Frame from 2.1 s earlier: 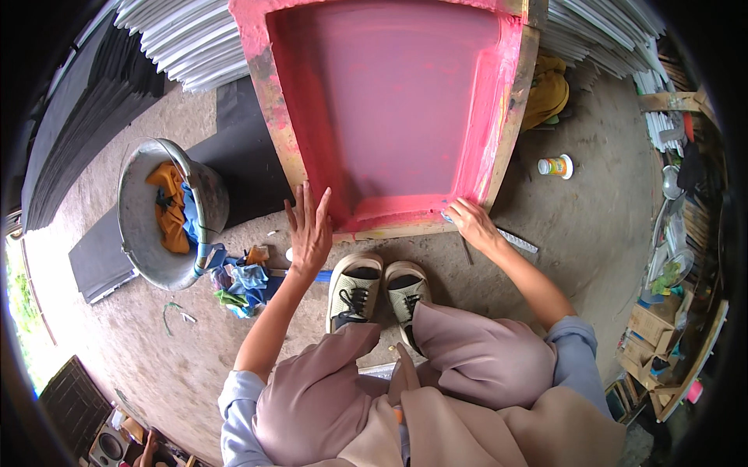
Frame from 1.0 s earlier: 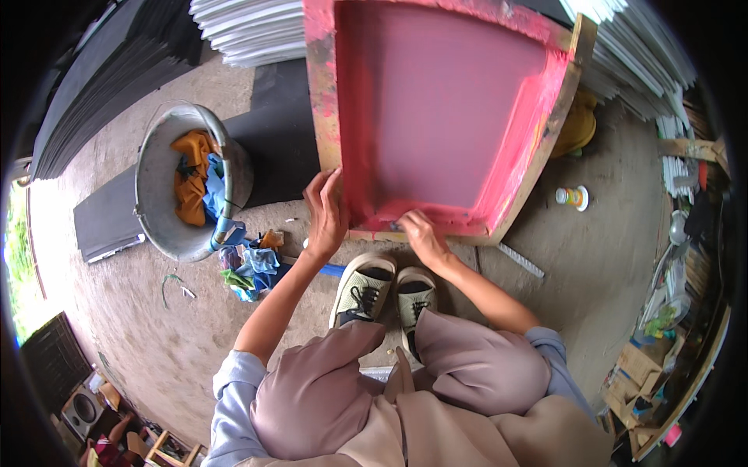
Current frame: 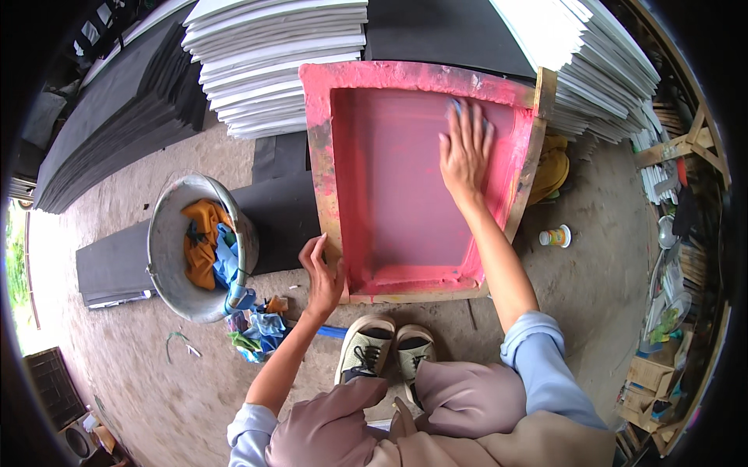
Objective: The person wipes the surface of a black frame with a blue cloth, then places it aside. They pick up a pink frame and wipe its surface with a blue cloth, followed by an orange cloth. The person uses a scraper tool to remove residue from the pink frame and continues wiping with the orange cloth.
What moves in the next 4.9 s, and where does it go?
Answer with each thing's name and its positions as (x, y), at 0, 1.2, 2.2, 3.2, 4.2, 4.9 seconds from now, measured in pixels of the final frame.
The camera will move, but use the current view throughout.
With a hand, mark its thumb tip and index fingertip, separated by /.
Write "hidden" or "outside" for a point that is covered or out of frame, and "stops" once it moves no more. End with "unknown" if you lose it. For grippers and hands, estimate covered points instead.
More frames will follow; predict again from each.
small light blue cloth: (456, 106) (489, 108) (422, 193) (432, 238) (468, 288) (363, 302)
left hand: (338, 262)/(322, 235) (341, 256)/(336, 219) (342, 258)/(335, 222) (347, 258)/(336, 228) (459, 303)/(462, 244) (337, 317)/(331, 306)
right hand: (437, 141)/(448, 114) (450, 136)/(478, 113) (427, 219)/(417, 196) (431, 264)/(433, 235) (478, 284)/(479, 272) (379, 277)/(376, 276)

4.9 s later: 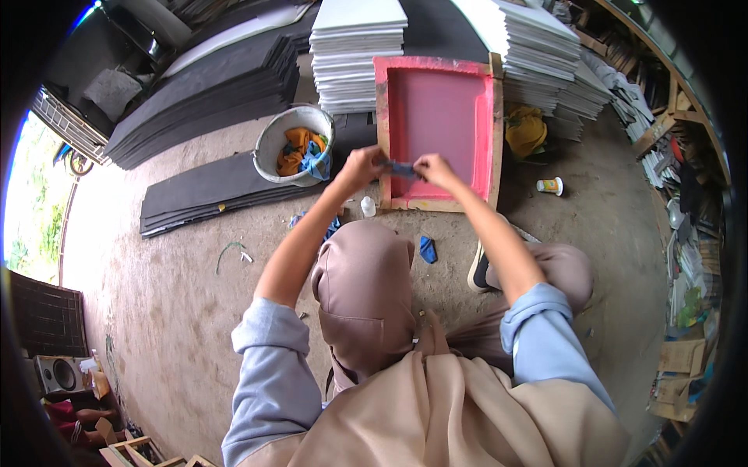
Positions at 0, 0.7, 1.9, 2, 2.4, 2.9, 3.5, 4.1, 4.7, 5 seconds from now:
small light blue cloth: (403, 170) (407, 229) stops
orange cloth: (294, 149) (294, 149) (300, 149) (296, 144) (299, 141) (318, 87) (368, 104) (408, 171) (325, 207) (333, 216)
left hand: (388, 168)/(384, 161) (384, 239)/(380, 226) (301, 158)/(298, 157) (298, 149)/(297, 147) (293, 127)/(293, 131) (289, 111)/(284, 114) (325, 74)/(332, 80) (390, 145)/(385, 140) (315, 203)/(318, 204) (323, 233)/(322, 224)
right hand: (414, 168)/(412, 169) (431, 218)/(430, 217) (322, 158)/(323, 155) (313, 152)/(312, 145) (300, 130)/(305, 129) (332, 39)/(335, 38) (422, 50)/(424, 54) (413, 150)/(411, 153) (351, 195)/(348, 191) (371, 243)/(367, 232)

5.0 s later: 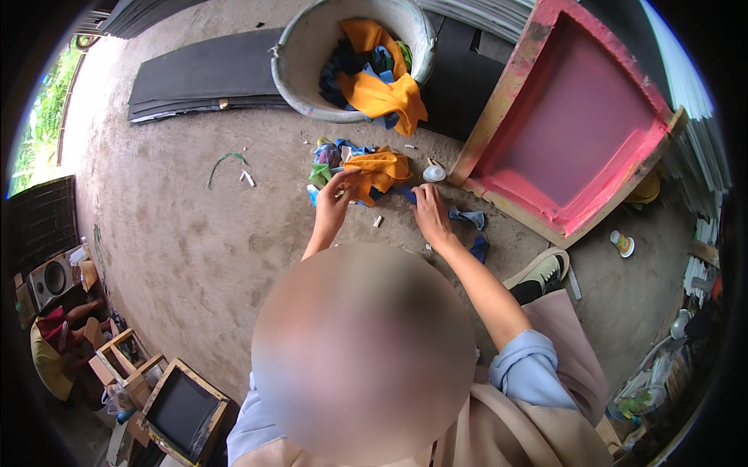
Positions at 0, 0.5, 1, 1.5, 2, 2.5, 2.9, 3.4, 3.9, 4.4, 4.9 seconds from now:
orange cloth: (378, 170) (382, 170) (444, 175) (523, 195) (562, 200) (533, 189) (543, 205) (531, 204) (541, 199) (583, 223) (590, 245)
blue utility knife: (409, 195) (426, 212) (573, 190) (625, 244) (604, 224) (570, 221) (569, 223) (559, 217) (567, 208) (644, 204) (660, 208)
left hand: (355, 184)/(358, 169) (370, 179)/(373, 161) (472, 139)/(489, 105) (565, 173)/(585, 127) (569, 189)/(601, 152) (540, 182)/(568, 152) (546, 201)/(580, 176) (539, 189)/(560, 154) (545, 187)/(569, 157) (594, 229)/(640, 198) (625, 215)/(638, 204)
right hand: (413, 205)/(414, 190) (427, 224)/(433, 207) (572, 206)/(570, 193) (613, 253)/(628, 248) (596, 231)/(612, 231) (573, 232)/(575, 232) (570, 239)/(572, 237) (556, 237)/(562, 234) (559, 221)/(570, 218) (610, 205)/(613, 192) (627, 202)/(636, 202)

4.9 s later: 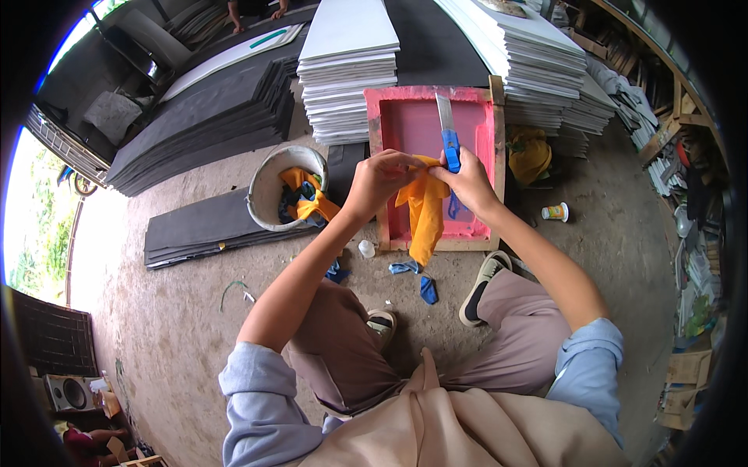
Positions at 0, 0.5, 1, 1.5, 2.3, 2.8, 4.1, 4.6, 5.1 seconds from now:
orange cloth: (424, 204) (387, 182) (403, 200) (403, 203) (403, 210) (402, 208) (429, 203) (407, 205) (378, 228)
blue utility knife: (451, 149) (443, 173) (426, 180) (422, 197) (416, 203) (416, 208) (450, 153) (461, 160) (439, 188)
left hand: (416, 172)/(420, 161) (390, 164)/(394, 145) (396, 172)/(405, 153) (394, 188)/(405, 172) (396, 197)/(404, 181) (390, 195)/(398, 179) (427, 182)/(415, 161) (401, 181)/(412, 166) (379, 194)/(384, 188)
right hand: (432, 168)/(442, 163) (446, 179)/(458, 176) (435, 188)/(442, 187) (436, 206)/(437, 205) (423, 215)/(429, 213) (422, 216)/(429, 215) (430, 175)/(441, 166) (459, 167)/(472, 176) (441, 193)/(451, 196)

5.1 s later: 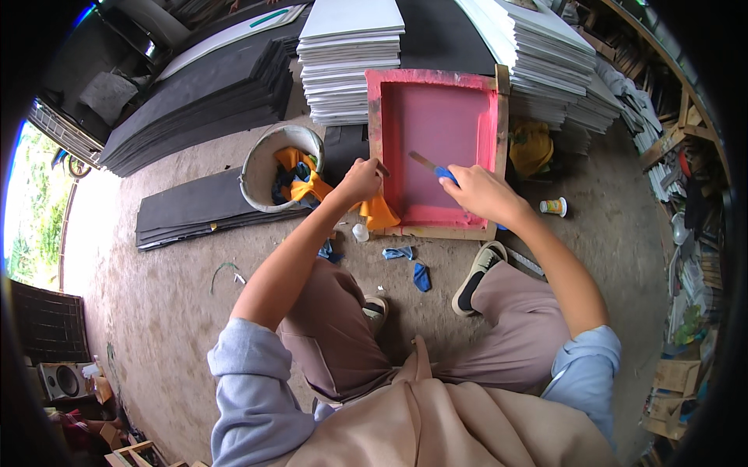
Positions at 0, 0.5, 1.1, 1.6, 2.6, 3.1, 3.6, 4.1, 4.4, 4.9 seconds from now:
orange cloth: (378, 211) (409, 199) (433, 193) (426, 199) (408, 195) (402, 203) (405, 195) (410, 191) (403, 194) (436, 195)
blue utility knife: (444, 174) (438, 164) (455, 146) (457, 149) (425, 184) (417, 196) (420, 201) (423, 205) (458, 180) (466, 151)
left hand: (380, 177)/(387, 171) (418, 154)/(415, 145) (430, 172)/(428, 151) (419, 178)/(430, 169) (401, 173)/(418, 155) (403, 188)/(419, 173) (402, 181)/(418, 168) (403, 177)/(417, 167) (405, 176)/(421, 166) (414, 166)/(422, 170)
right hand: (446, 180)/(455, 184) (424, 185)/(424, 170) (438, 162)/(446, 157) (445, 161)/(451, 154) (434, 196)/(439, 191) (431, 212)/(431, 204) (424, 218)/(430, 214) (421, 212)/(428, 212) (446, 187)/(454, 186) (446, 167)/(454, 160)

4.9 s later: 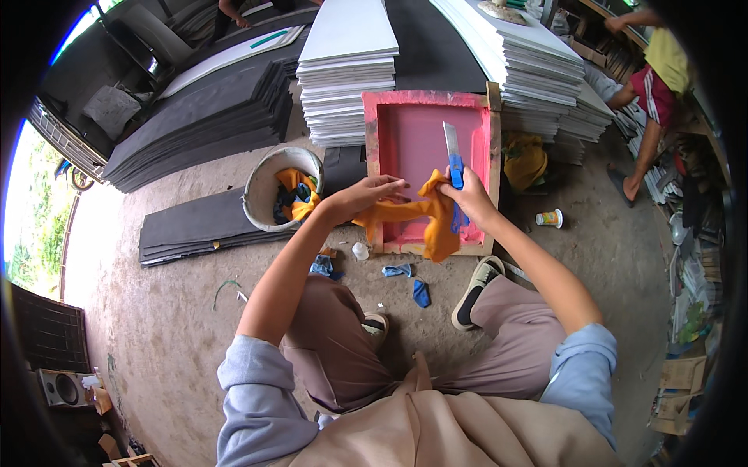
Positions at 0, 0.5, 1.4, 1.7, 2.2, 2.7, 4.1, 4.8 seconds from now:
orange cloth: (428, 212) (433, 208) (419, 212) (382, 209) (390, 215) (375, 180) (390, 192) (312, 261)
blue utility knife: (456, 168) (467, 159) (469, 156) (452, 179) (437, 184) (432, 174) (422, 224) (361, 277)
left hand: (405, 186)/(414, 189) (437, 197)/(428, 194) (419, 178)/(426, 174) (399, 172)/(404, 167) (394, 178)/(399, 179) (385, 154)/(390, 141) (371, 170)/(391, 150) (307, 273)/(313, 257)
right hand: (437, 185)/(444, 178) (444, 173)/(456, 168) (461, 164)/(466, 168) (449, 185)/(461, 184) (434, 191)/(444, 185) (432, 179)/(442, 177) (424, 228)/(429, 228) (364, 286)/(362, 271)

